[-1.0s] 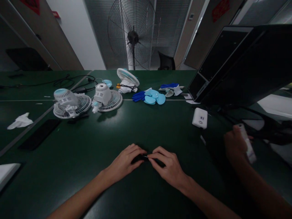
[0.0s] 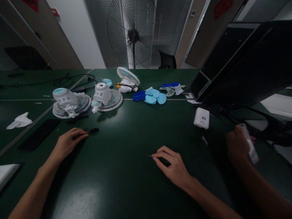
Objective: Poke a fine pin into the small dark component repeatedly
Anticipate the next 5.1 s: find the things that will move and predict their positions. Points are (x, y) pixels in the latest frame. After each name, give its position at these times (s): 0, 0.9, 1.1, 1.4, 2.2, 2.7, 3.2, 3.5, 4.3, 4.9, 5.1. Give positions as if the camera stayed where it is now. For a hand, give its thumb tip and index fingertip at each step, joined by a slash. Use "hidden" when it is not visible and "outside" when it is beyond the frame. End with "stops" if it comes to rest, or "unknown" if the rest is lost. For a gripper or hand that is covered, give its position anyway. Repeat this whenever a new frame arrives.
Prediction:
small black oblong component: (94, 131) (94, 131) (94, 131) (93, 130) (107, 135) (138, 158) (139, 159) (143, 160) (106, 135) stops
left hand: (89, 137)/(88, 134) (95, 130)/(94, 128) (94, 131)/(93, 129) (94, 131)/(93, 129) (109, 139)/(109, 136) (142, 162)/(145, 158) (143, 163)/(146, 161) (144, 164)/(146, 160) (107, 138)/(109, 133) (101, 138)/(101, 135) (106, 135)/(106, 132)

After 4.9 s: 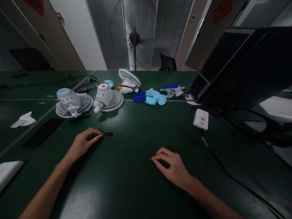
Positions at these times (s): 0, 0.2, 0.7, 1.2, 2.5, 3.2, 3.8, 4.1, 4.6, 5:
small black oblong component: (108, 134) (108, 134) (108, 134) (109, 135) (140, 160) (103, 132) (104, 132) stops
tiny green circuit board: hidden hidden (110, 132) (108, 134) hidden hidden (93, 134) (95, 132) (99, 128) (105, 130)
left hand: (103, 137)/(102, 135) (107, 134)/(107, 132) (110, 134)/(110, 132) (109, 135)/(108, 131) (143, 164)/(144, 160) (104, 135)/(105, 129) (93, 136)/(94, 132) (94, 135)/(93, 133) (101, 131)/(99, 127) (104, 132)/(104, 129)

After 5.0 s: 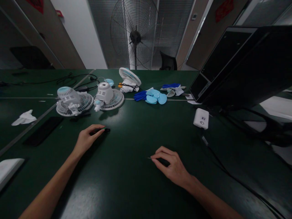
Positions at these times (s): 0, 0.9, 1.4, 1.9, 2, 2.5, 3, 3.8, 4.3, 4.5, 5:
fine metal pin: (150, 158) (150, 158) (148, 159) (146, 160) (144, 160) (146, 160) stops
small black oblong component: (106, 130) (106, 131) (137, 157) (137, 158) (137, 158) (138, 159) (138, 159) (92, 128) stops
tiny green circuit board: (105, 128) (105, 130) (139, 157) (140, 159) (140, 159) (140, 161) hidden hidden hidden hidden hidden
left hand: (105, 130)/(105, 127) (106, 132)/(106, 129) (139, 160)/(141, 157) (141, 162)/(143, 158) (141, 162)/(143, 159) (140, 162)/(143, 159) (141, 163)/(143, 159) (92, 131)/(92, 125) (81, 130)/(81, 127) (83, 132)/(84, 126) (82, 135)/(85, 130)
right hand: (155, 159)/(151, 159) (154, 160)/(151, 159) (154, 161)/(150, 160) (151, 162)/(147, 161) (149, 161)/(145, 161) (152, 161)/(148, 161) stops

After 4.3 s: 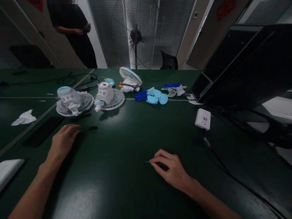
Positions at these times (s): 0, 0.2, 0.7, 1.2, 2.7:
left hand: (81, 131)/(81, 127) (83, 133)/(85, 126) (83, 135)/(86, 131) (84, 136)/(87, 132) (92, 130)/(92, 127)

